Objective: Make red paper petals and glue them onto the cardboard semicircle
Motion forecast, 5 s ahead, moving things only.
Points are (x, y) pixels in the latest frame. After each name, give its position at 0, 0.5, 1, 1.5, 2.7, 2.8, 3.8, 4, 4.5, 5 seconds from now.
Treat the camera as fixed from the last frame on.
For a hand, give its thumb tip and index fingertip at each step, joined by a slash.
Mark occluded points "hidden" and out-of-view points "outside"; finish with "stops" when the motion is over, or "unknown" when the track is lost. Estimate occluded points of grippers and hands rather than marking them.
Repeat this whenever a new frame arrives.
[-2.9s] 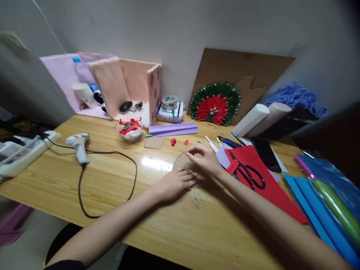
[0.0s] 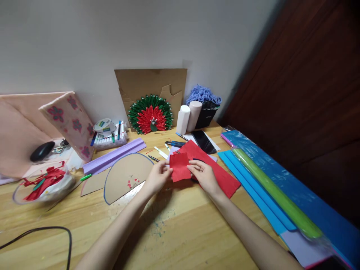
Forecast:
black scissors: hidden (190, 166) (199, 165) (184, 190) (184, 189) (184, 189) (182, 192) stops
small folded red paper piece: (180, 167) (171, 165) (162, 158) (159, 158) (160, 158) (159, 158) (164, 157) (166, 158) (164, 157) (164, 154)
left hand: (177, 169)/(176, 166) (177, 169)/(176, 170) (170, 161)/(168, 161) (167, 162)/(166, 160) (168, 163)/(169, 161) (168, 162)/(168, 161) (168, 161)/(169, 162) (169, 162)/(171, 160) (166, 160)/(168, 162) (163, 158)/(165, 163)
right hand: (186, 166)/(187, 163) (191, 169)/(190, 164) (192, 164)/(194, 166) (189, 184)/(172, 194) (189, 187)/(178, 193) (187, 189)/(178, 193) (190, 190)/(171, 197) (188, 190)/(174, 197) (181, 189)/(179, 195) (182, 190)/(177, 197)

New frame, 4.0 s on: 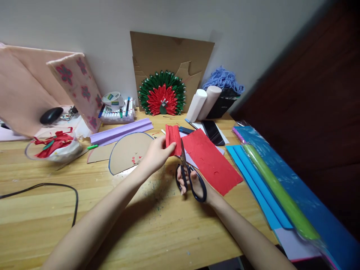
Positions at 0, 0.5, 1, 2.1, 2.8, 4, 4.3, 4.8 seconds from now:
small folded red paper piece: (173, 140) (172, 138) (172, 136) (176, 139) (175, 142) (175, 146) (176, 143) (177, 149)
left hand: (178, 143)/(179, 142) (175, 141)/(176, 144) (171, 139)/(172, 144) (171, 139)/(170, 145) (170, 138)/(169, 137) (169, 133)/(164, 142) (176, 141)/(174, 149) (175, 146)/(172, 153)
right hand: (195, 172)/(177, 178) (188, 170)/(182, 176) (189, 171)/(179, 179) (187, 173)/(180, 177) (193, 181)/(177, 184) (188, 179)/(180, 181) (189, 177)/(180, 180) (197, 174)/(179, 182)

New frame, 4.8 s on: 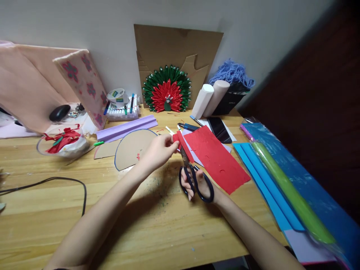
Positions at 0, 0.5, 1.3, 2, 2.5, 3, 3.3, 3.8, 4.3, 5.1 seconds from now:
black scissors: (191, 174) (191, 173) (192, 173) (193, 172) (193, 170) (204, 164) (222, 154) (211, 163) (222, 154) (222, 154)
small folded red paper piece: (182, 146) (182, 145) (186, 146) (185, 151) (180, 161) stops
red paper petal: hidden hidden hidden hidden (181, 142) (172, 133) (162, 128) (162, 130) (158, 129) (159, 130)
left hand: (180, 142)/(177, 149) (179, 142)/(178, 149) (183, 144)/(179, 151) (183, 146)/(180, 153) (181, 143)/(180, 146) (173, 132)/(169, 138) (164, 128)/(159, 133) (161, 128)/(158, 135) (159, 127)/(156, 136) (162, 131)/(164, 129)
right hand: (203, 172)/(184, 179) (196, 171)/(185, 179) (196, 169)/(185, 177) (195, 167)/(186, 176) (192, 166)/(188, 174) (219, 154)/(193, 167) (213, 145)/(212, 153) (202, 144)/(200, 142) (164, 129)/(164, 129) (164, 131)/(163, 129)

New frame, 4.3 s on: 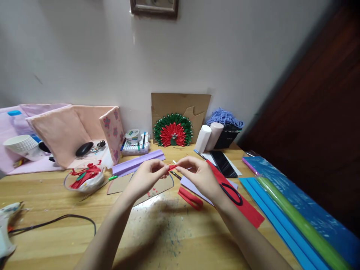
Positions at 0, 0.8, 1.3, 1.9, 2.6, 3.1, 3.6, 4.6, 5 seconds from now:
left hand: (173, 166)/(170, 174) (175, 169)/(176, 168) (174, 168)/(176, 168) (173, 164)/(172, 164) (171, 162)/(170, 161) (175, 167)/(174, 164) (175, 167)/(175, 166) stops

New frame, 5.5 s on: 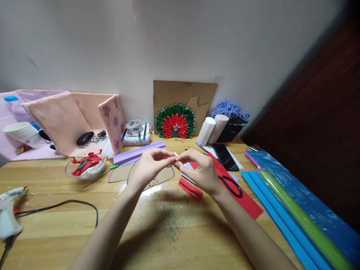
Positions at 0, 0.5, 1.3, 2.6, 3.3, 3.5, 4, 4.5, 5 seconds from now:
red paper petal: (176, 159) (176, 159) (178, 156) (173, 154) (173, 152) (173, 151) (174, 151) (176, 153) (176, 154)
left hand: (177, 159)/(175, 157) (177, 159)/(174, 156) (178, 159)/(178, 156) (180, 156)/(175, 150) (181, 155)/(179, 158) (181, 154)/(179, 158) (180, 153)/(179, 157) (182, 156)/(181, 161) (182, 158)/(181, 162)
right hand: (180, 163)/(176, 162) (177, 160)/(180, 160) (181, 160)/(181, 156) (180, 159)/(181, 156) (180, 158)/(181, 155) (180, 158)/(180, 155) (180, 158)/(181, 155) (181, 157)/(181, 157) (182, 159)/(181, 159)

